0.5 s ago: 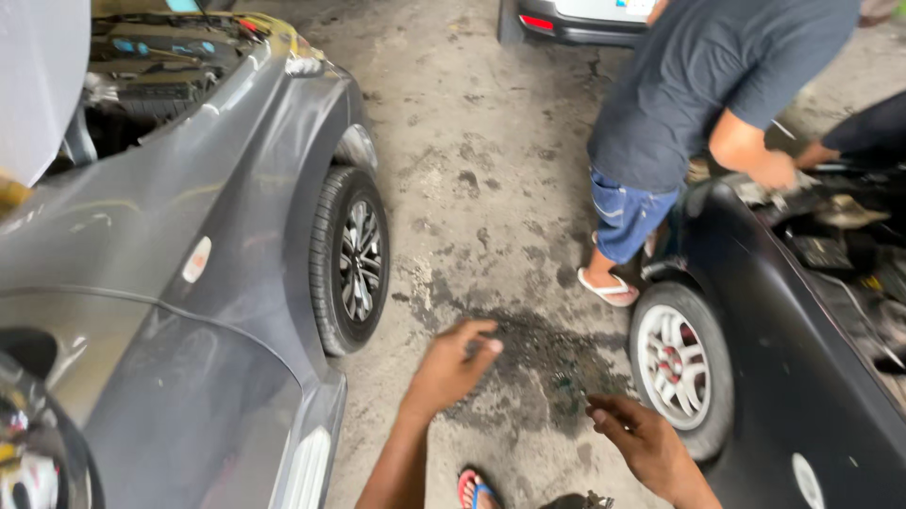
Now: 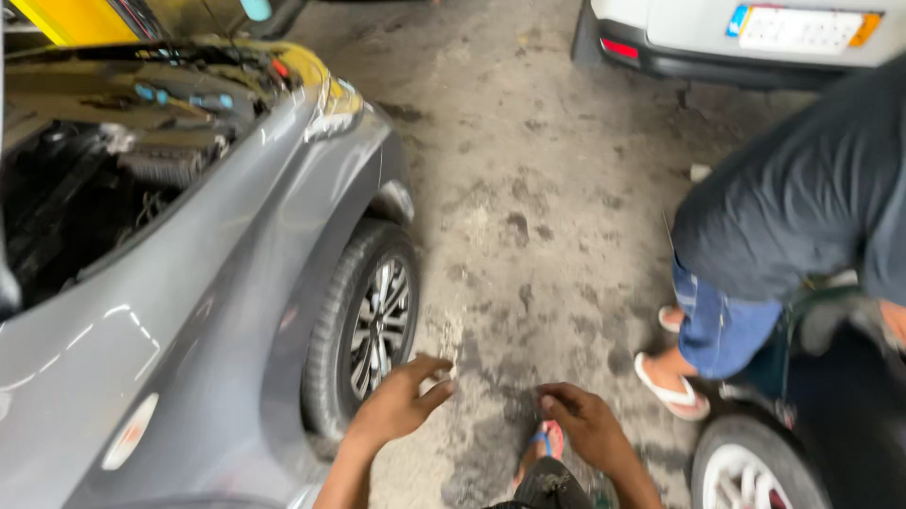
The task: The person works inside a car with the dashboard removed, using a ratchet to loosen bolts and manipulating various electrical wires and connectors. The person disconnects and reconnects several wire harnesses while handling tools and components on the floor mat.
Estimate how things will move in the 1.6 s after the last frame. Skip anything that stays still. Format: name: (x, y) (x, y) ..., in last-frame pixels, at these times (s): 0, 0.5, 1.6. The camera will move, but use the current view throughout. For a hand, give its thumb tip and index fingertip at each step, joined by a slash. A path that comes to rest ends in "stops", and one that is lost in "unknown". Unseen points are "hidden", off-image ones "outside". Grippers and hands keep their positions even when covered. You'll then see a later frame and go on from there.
left hand: (452, 386)/(451, 365) (414, 210)/(406, 204) (347, 14)/(337, 17)
right hand: (547, 401)/(540, 393) (489, 179)/(484, 176) (400, 6)/(397, 13)

